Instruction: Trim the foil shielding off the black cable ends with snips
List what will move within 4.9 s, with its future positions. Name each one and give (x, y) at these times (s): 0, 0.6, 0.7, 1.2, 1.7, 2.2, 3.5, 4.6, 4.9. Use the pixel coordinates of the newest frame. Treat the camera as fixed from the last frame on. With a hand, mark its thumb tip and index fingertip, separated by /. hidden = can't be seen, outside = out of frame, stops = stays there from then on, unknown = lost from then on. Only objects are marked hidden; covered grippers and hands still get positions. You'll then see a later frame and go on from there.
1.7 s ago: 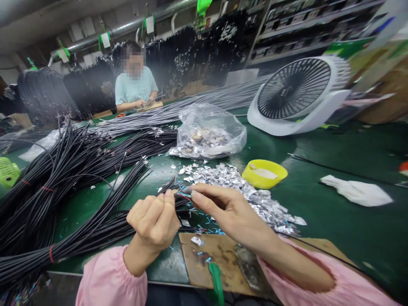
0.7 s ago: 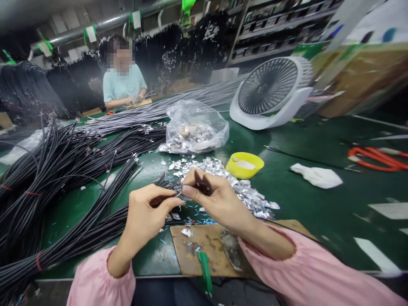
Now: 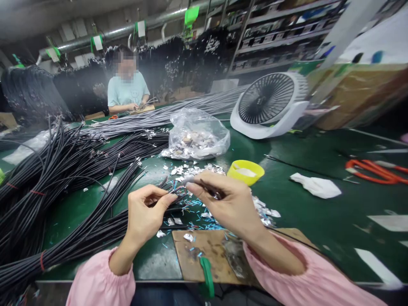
black thread snips: (213, 191) (211, 198) (211, 198) (206, 181) (206, 184) (205, 187) (214, 202) (206, 189) (216, 201)
left hand: (175, 193)/(173, 200) (177, 194)/(173, 203) (175, 193)/(174, 203) (176, 195)/(177, 199) (177, 196)/(177, 201) (181, 202)/(181, 205) (175, 197)/(178, 196) (174, 199)/(181, 214) (171, 195)/(178, 200)
right hand: (187, 182)/(189, 189) (188, 191)/(183, 196) (188, 193)/(184, 198) (189, 180)/(192, 205) (186, 188)/(193, 203) (184, 196)/(190, 205) (193, 192)/(190, 195) (184, 192)/(192, 199) (186, 194)/(182, 198)

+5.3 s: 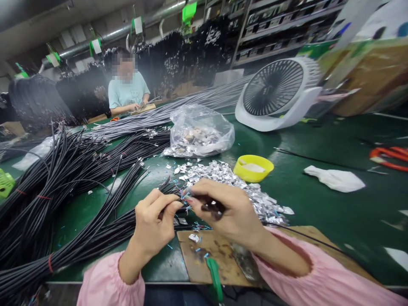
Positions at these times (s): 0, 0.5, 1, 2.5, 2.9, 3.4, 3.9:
black thread snips: (212, 207) (210, 194) (208, 190) (210, 200) (212, 201) (212, 197) (204, 201)
left hand: (177, 201)/(181, 208) (173, 199)/(179, 196) (169, 195)/(169, 186) (168, 196)/(171, 192) (165, 195)/(173, 201) (172, 196)/(177, 204) (175, 197)/(180, 203)
right hand: (188, 196)/(186, 200) (182, 192)/(189, 206) (187, 186)/(178, 175) (184, 194)/(174, 195) (185, 193)/(176, 194) (184, 192)/(188, 199) (183, 195)/(183, 203)

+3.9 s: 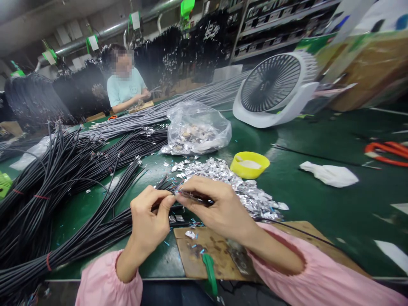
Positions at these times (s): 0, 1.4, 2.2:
black thread snips: (199, 198) (204, 182) (208, 191)
left hand: (171, 195)/(176, 201) (175, 196)/(178, 210) (171, 191)/(172, 213)

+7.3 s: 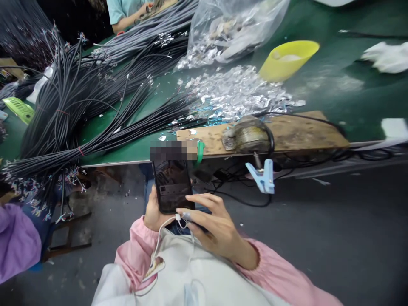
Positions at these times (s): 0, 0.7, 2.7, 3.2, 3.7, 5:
left hand: (156, 181)/(185, 181) (155, 183)/(177, 180) (166, 188)/(182, 179) (183, 211)/(181, 182) (183, 209)/(188, 187) (186, 202)/(188, 186)
right hand: (189, 217)/(181, 216) (182, 195)/(176, 186) unknown

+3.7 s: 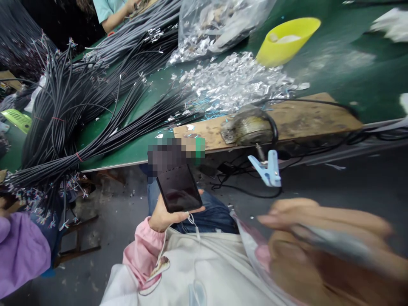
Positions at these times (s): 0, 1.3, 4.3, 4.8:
black smartphone: (177, 179) (175, 177) (154, 119) (154, 119)
white phone cord: (178, 224) (177, 221) (165, 187) (165, 187)
left hand: (186, 209)/(190, 185) (188, 202)/(190, 185) (127, 127)/(141, 126) unknown
right hand: (250, 227)/(261, 223) (212, 191)/(209, 186) unknown

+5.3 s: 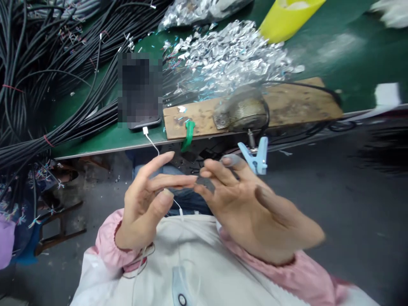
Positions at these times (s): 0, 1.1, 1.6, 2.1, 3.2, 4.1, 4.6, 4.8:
black smartphone: (141, 95) (141, 95) (138, 98) (130, 90) (128, 90) (129, 112) stops
white phone cord: (156, 150) (156, 150) (156, 150) (156, 150) (110, 155) (105, 158) (114, 153) (112, 152)
right hand: (256, 178)/(212, 155) (158, 113)/(157, 94) (152, 75)/(142, 59) (154, 78)/(154, 68) (124, 121)/(129, 83) (128, 148)/(130, 118) (159, 143)/(153, 126) (156, 143)/(149, 135)

